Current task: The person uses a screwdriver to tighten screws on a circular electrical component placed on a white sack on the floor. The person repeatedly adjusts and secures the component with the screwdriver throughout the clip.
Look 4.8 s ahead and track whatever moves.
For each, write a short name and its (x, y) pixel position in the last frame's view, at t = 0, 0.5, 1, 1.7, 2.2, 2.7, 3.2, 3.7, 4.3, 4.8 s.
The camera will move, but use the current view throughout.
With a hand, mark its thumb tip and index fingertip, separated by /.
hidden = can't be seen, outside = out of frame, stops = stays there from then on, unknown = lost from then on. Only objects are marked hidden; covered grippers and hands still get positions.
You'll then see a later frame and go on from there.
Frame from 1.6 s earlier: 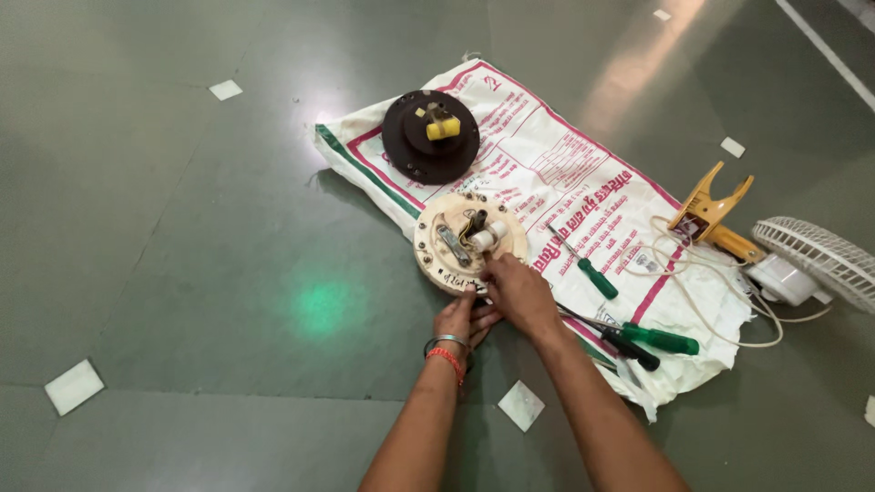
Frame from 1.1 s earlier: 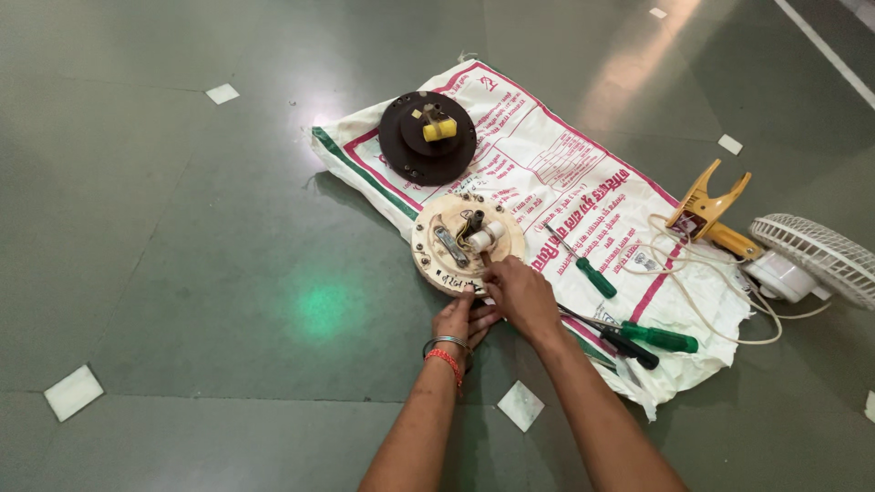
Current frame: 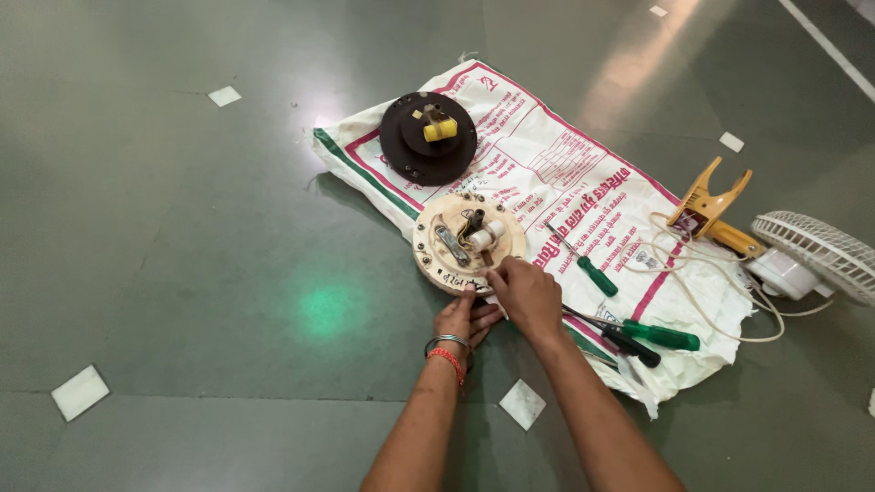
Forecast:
large green-handled screwdriver: (514, 326) (514, 326) (514, 326) (514, 326) (514, 326) (519, 325) (523, 254) (516, 250) stops
right hand: (488, 275)/(499, 280) (492, 279)/(501, 280) (498, 286)/(506, 280) (483, 274)/(490, 268) (493, 281)/(506, 292) (521, 337)/(521, 314) (526, 239)/(537, 224) (522, 233)/(535, 220) (516, 233)/(534, 218) (517, 234)/(535, 213)

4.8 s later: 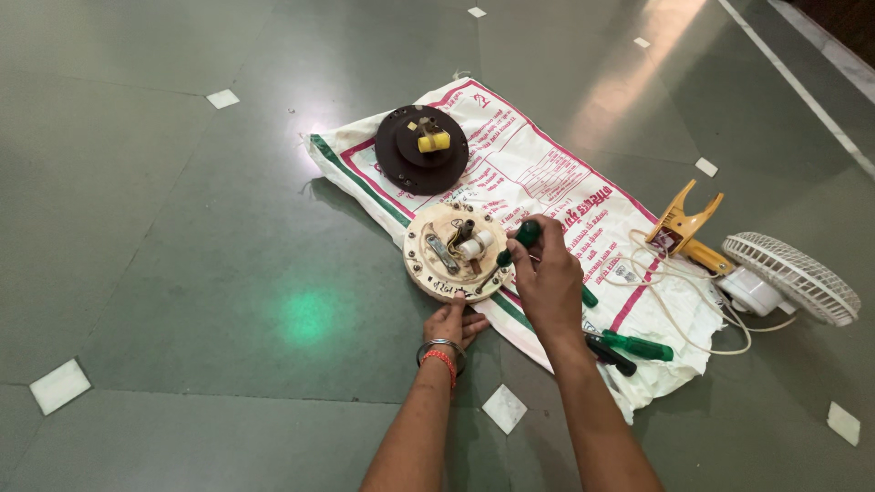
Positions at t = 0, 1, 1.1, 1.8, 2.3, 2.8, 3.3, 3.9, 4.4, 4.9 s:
right hand: (511, 243)/(528, 223) (508, 242)/(517, 212) (502, 241)/(508, 215) (501, 223)/(509, 227) (502, 242)/(493, 218) (503, 237)/(513, 222) (503, 247)/(519, 232) (508, 250)/(496, 225) (498, 235)/(522, 225) (499, 242)/(496, 249)

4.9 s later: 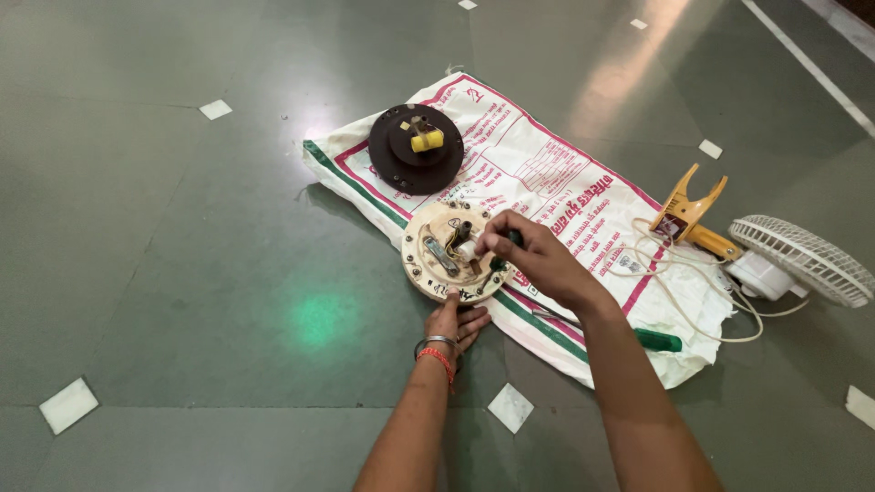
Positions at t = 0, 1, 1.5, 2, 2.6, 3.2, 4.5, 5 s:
large green-handled screwdriver: (499, 260) (504, 262) (506, 263) (486, 273) (506, 262) (527, 266) (500, 258) (497, 275)
left hand: (452, 291)/(468, 298) (451, 293)/(464, 299) (455, 290)/(469, 297) (459, 286)/(467, 294) (455, 288)/(466, 294) (447, 290)/(441, 293) stops
right hand: (490, 240)/(488, 246) (512, 188)/(488, 222) (511, 264)/(516, 251) (504, 265)/(517, 265) (511, 271)/(522, 264) (529, 274)/(545, 265) (506, 257)/(516, 242) (514, 266)/(522, 269)

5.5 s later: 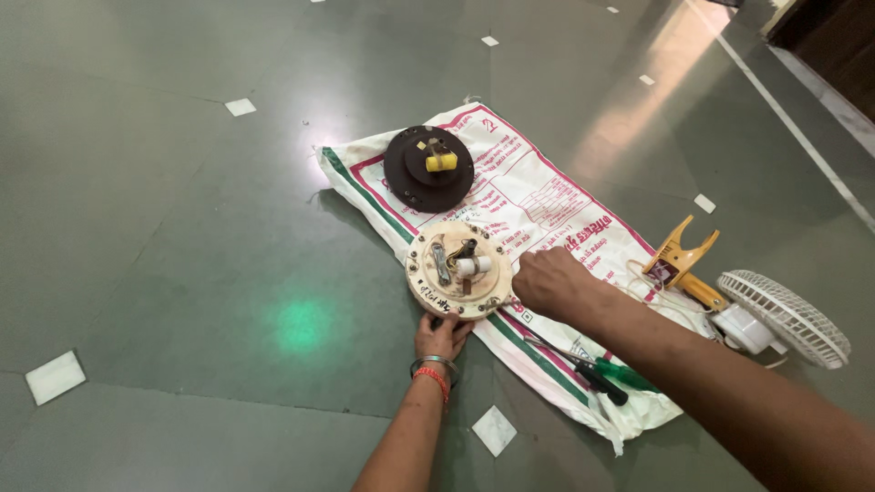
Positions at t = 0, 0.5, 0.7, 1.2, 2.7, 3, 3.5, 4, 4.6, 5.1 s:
large green-handled screwdriver: (518, 297) (514, 411) (509, 415) (554, 341) (509, 283) (512, 283) (510, 287) (508, 287) stops
right hand: (525, 297)/(538, 289) (518, 367)/(542, 357) (505, 445)/(534, 425) (565, 338)/(566, 341) (513, 275)/(510, 266) (520, 271)/(520, 270) (514, 275)/(520, 275) (513, 272)/(514, 274) (508, 272)/(499, 266) (510, 279)/(495, 269)

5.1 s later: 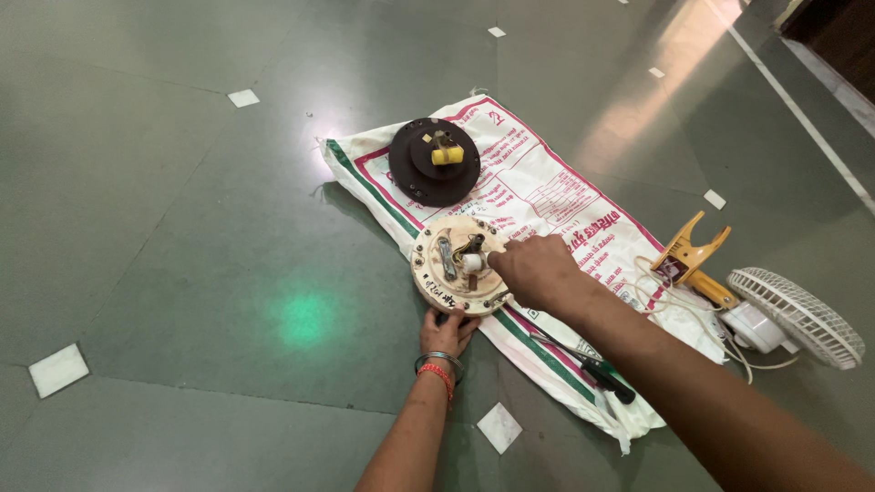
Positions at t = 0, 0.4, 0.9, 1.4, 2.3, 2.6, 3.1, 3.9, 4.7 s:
right hand: (517, 275)/(501, 265) (521, 284)/(526, 281) (523, 277)/(526, 282) (505, 298)/(529, 283) (521, 278)/(523, 274) (511, 282)/(526, 284) (522, 277)/(519, 274) (509, 278)/(523, 279) (519, 281)/(515, 266)

